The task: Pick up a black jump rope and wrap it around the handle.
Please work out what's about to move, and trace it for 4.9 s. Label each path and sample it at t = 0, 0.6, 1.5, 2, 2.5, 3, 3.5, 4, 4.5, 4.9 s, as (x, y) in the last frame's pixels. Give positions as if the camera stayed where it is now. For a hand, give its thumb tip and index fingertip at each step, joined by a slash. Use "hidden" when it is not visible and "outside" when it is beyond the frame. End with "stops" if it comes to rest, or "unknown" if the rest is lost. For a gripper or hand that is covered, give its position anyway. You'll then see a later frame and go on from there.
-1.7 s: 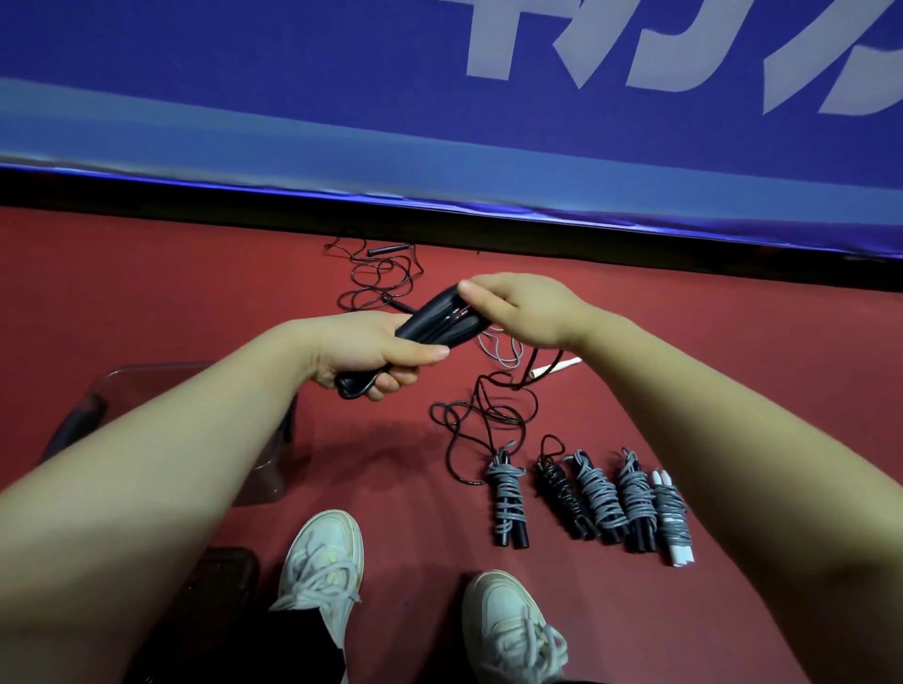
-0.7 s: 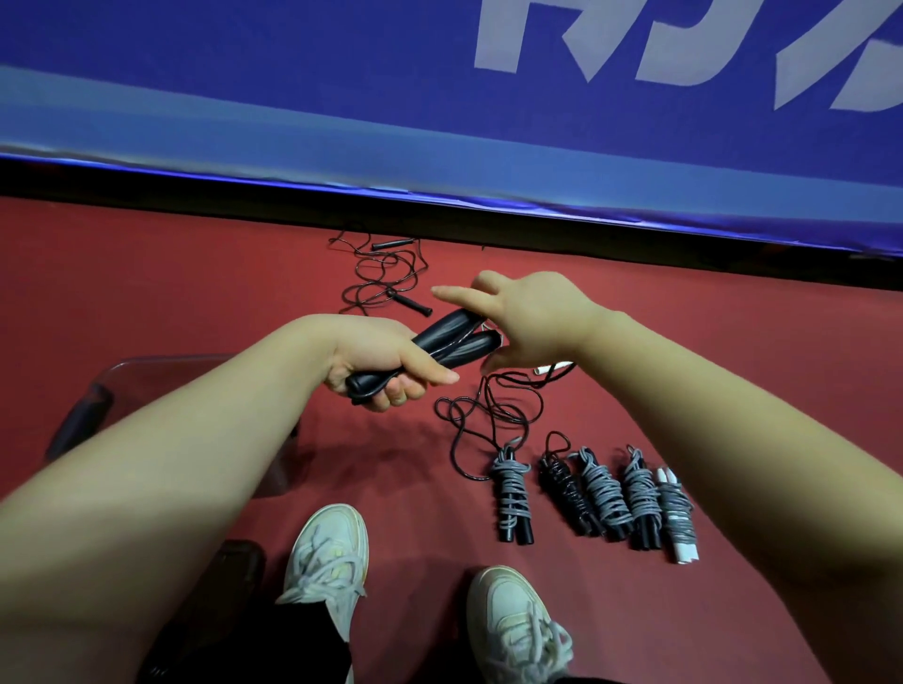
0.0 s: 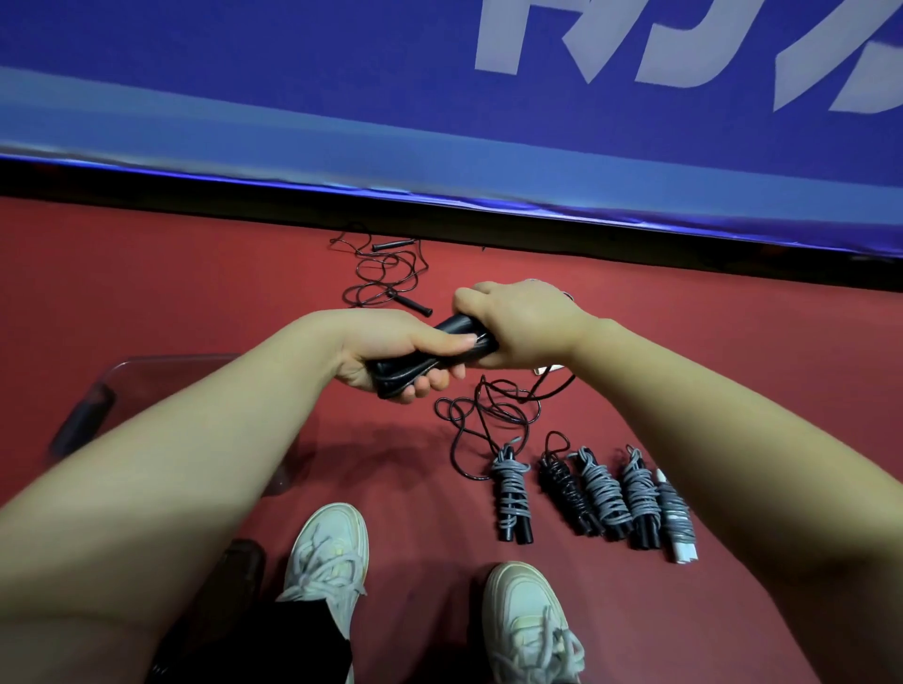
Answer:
black jump rope with thick handles: (435, 353) (469, 341) (516, 334) (503, 345) (491, 340) (498, 344) (480, 343) (492, 302) (444, 296) (463, 333)
left hand: (478, 349)/(459, 377) (489, 369)/(488, 357) (554, 346)/(541, 343) (532, 375)/(508, 363) (526, 369)/(518, 364) (524, 375)/(524, 354) (507, 365)/(515, 350) (533, 330)/(526, 326) (473, 314)/(457, 305) (474, 365)/(462, 347)
right hand: (458, 350)/(462, 309) (499, 332)/(501, 290) (541, 332)/(533, 292) (548, 334)/(521, 272) (528, 348)/(517, 283) (537, 349)/(524, 284) (557, 292)/(538, 282) (532, 293)/(518, 301) (513, 331)/(513, 331) (509, 289)/(502, 276)

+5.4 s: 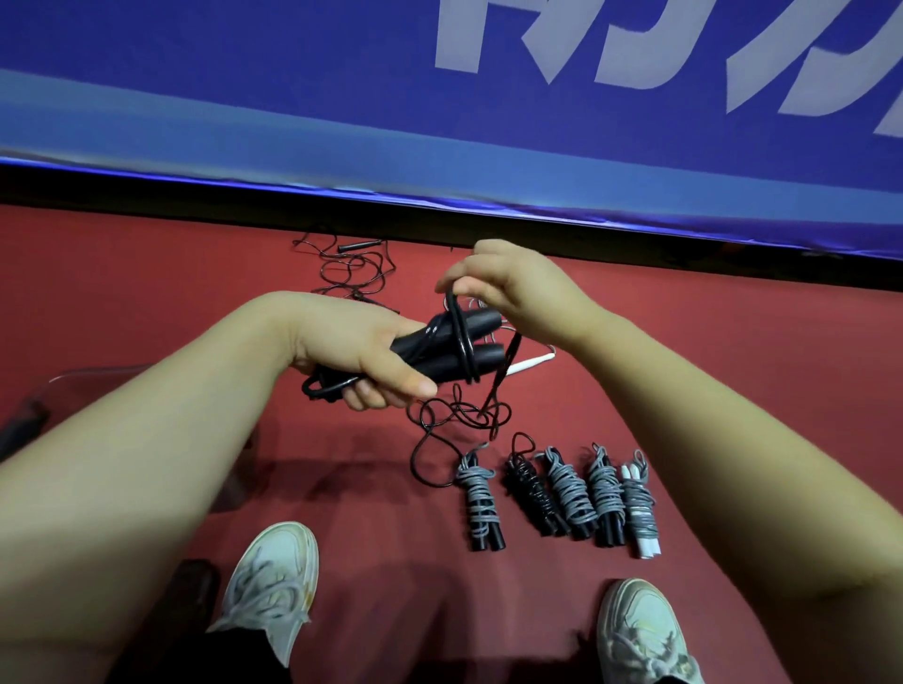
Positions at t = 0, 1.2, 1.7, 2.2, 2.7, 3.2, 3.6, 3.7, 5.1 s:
black jump rope with thick handles: (418, 354) (401, 325) (444, 377) (403, 266) (396, 285) (448, 381) (454, 379) (459, 358) (398, 297)
left hand: (430, 401)/(416, 375) (415, 353)/(399, 351) (451, 421)/(433, 394) (442, 283)/(416, 280) (415, 315)/(394, 304) (441, 412)/(430, 394) (466, 414)/(440, 398) (480, 395)/(459, 383) (399, 319)/(376, 307)
right hand: (445, 278)/(438, 281) (422, 284)/(435, 270) (447, 316)/(463, 310) (445, 325)/(455, 355) (443, 313)/(461, 342) (447, 320)/(447, 305) (460, 321)/(472, 328) (468, 305)/(482, 320) (462, 301)/(474, 316)

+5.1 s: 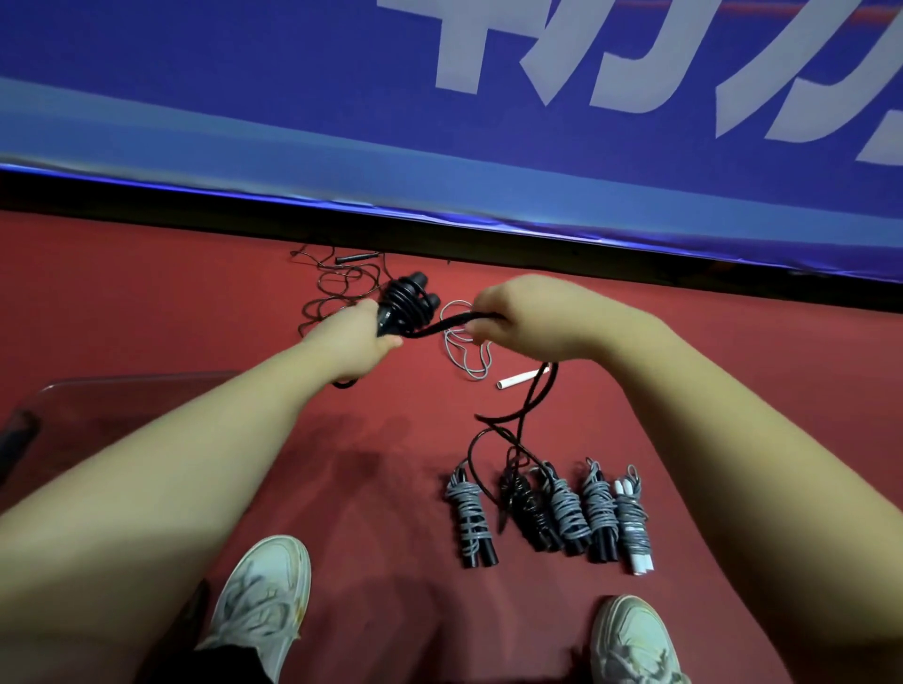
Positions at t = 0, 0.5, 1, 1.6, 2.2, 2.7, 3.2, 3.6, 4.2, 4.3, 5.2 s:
black jump rope with thick handles: (398, 313) (463, 409) (494, 303) (315, 276) (392, 351) (504, 428) (475, 243) (381, 279) (486, 406) (496, 407) (374, 263)
left hand: (398, 334)/(375, 322) (449, 429)/(445, 404) (498, 333)/(466, 348) (324, 299)/(326, 304) (379, 362)/(370, 358) (473, 437)/(455, 430) (447, 282)/(434, 273) (367, 301)/(350, 293) (451, 406)/(450, 389) (462, 409)/(463, 391) (359, 283)/(345, 279)

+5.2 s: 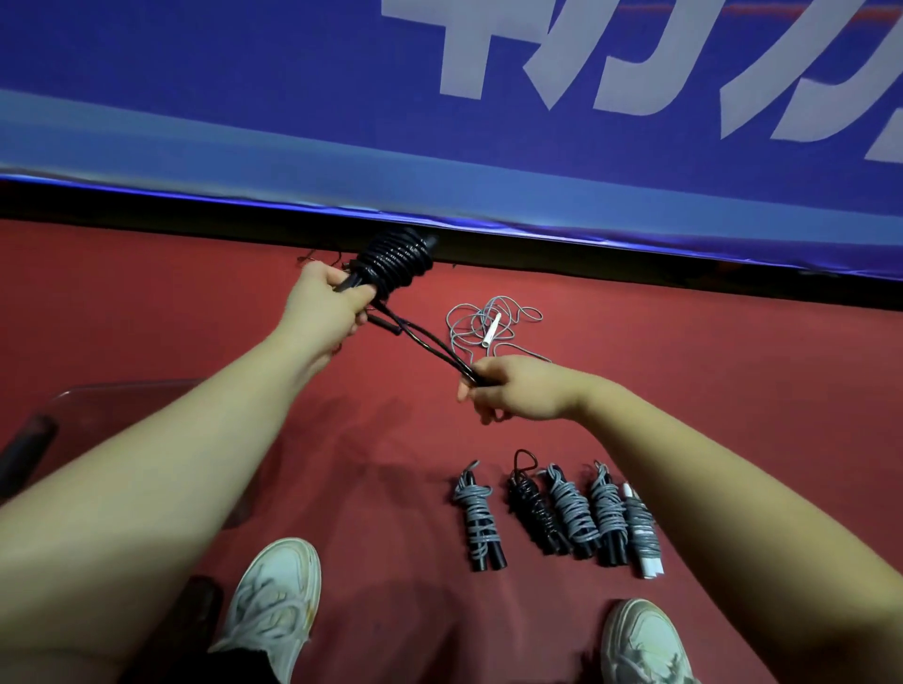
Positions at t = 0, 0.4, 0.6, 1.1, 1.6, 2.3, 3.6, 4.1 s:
black jump rope with thick handles: (381, 269) (403, 337) (456, 374) (526, 363) (440, 277) (442, 271) (427, 310) (434, 275)
left hand: (367, 289)/(352, 285) (386, 342)/(380, 326) (430, 371)/(434, 356) (474, 360)/(472, 345) (409, 290)/(395, 282) (416, 293)/(421, 265) (428, 283)/(421, 273) (415, 254)/(428, 232)
right hand: (476, 397)/(461, 401) (444, 317)/(434, 313) (455, 269)/(442, 262) (527, 332)/(512, 327) (458, 318)/(469, 304) (475, 254)/(488, 287) (404, 320)/(465, 273) (485, 245)/(477, 266)

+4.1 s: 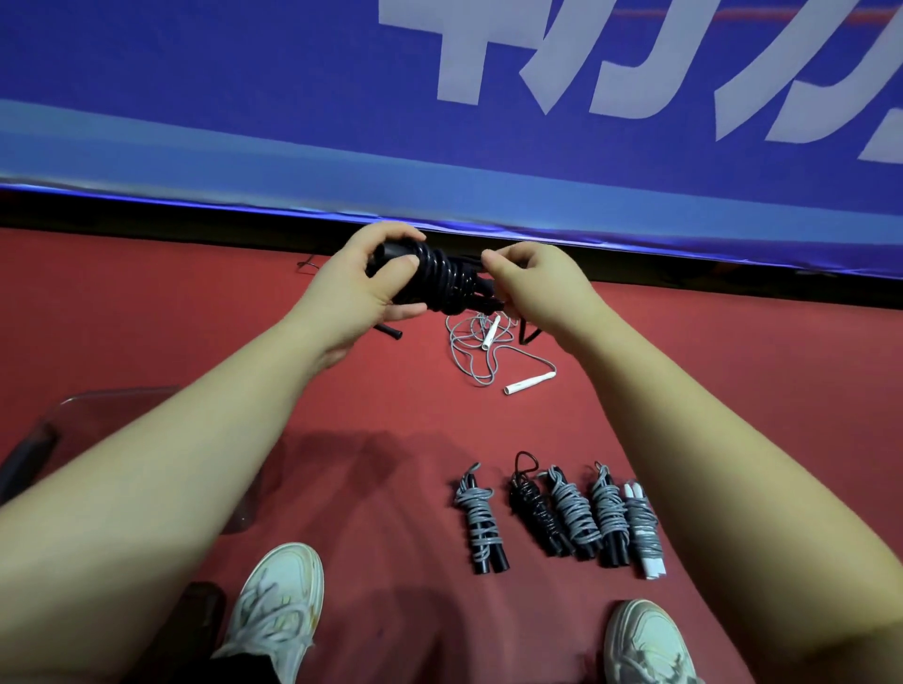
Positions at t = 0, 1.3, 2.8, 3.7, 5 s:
black jump rope with thick handles: (435, 279) (412, 289) (457, 376) (422, 364) (395, 298)
left hand: (415, 258)/(429, 238) (429, 305)/(413, 295) (437, 394)/(473, 399) (419, 388)/(419, 377) (401, 293)/(418, 319)
right hand: (484, 249)/(477, 270) (489, 219)/(479, 263) (477, 364)/(460, 339) (484, 316)/(492, 306) (464, 303)/(453, 324)

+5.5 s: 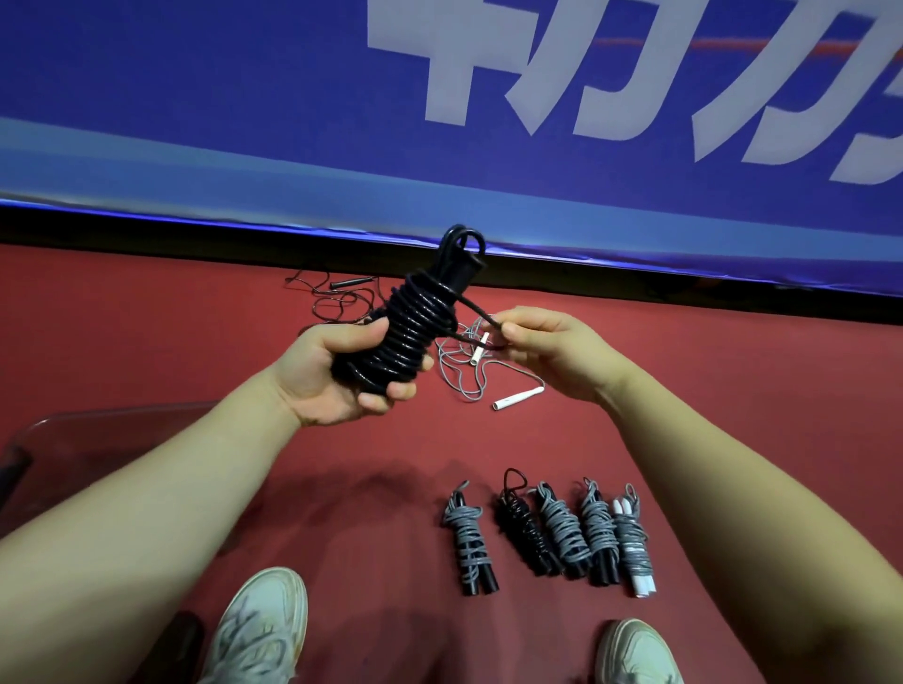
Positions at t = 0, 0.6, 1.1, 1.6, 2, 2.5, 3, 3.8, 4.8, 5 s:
black jump rope with thick handles: (412, 322) (435, 385) (424, 364) (429, 364) (440, 380) (452, 383) (443, 367) (450, 343) (438, 336) (441, 331)
left hand: (406, 329)/(447, 343) (435, 403)/(432, 400) (410, 372)/(431, 394) (426, 370)/(437, 392) (443, 383)/(446, 397) (445, 394)/(453, 402) (446, 362)/(450, 391) (462, 341)/(457, 349) (446, 355)/(444, 341) (446, 347)/(447, 330)
right hand: (489, 344)/(479, 336) (471, 326)/(462, 327) (498, 327)/(474, 286) (488, 309)/(464, 291) (508, 332)/(472, 328) (525, 348)/(494, 329) (485, 349)/(488, 334) (500, 322)/(497, 310) (491, 299)/(497, 290) (504, 294)/(514, 275)

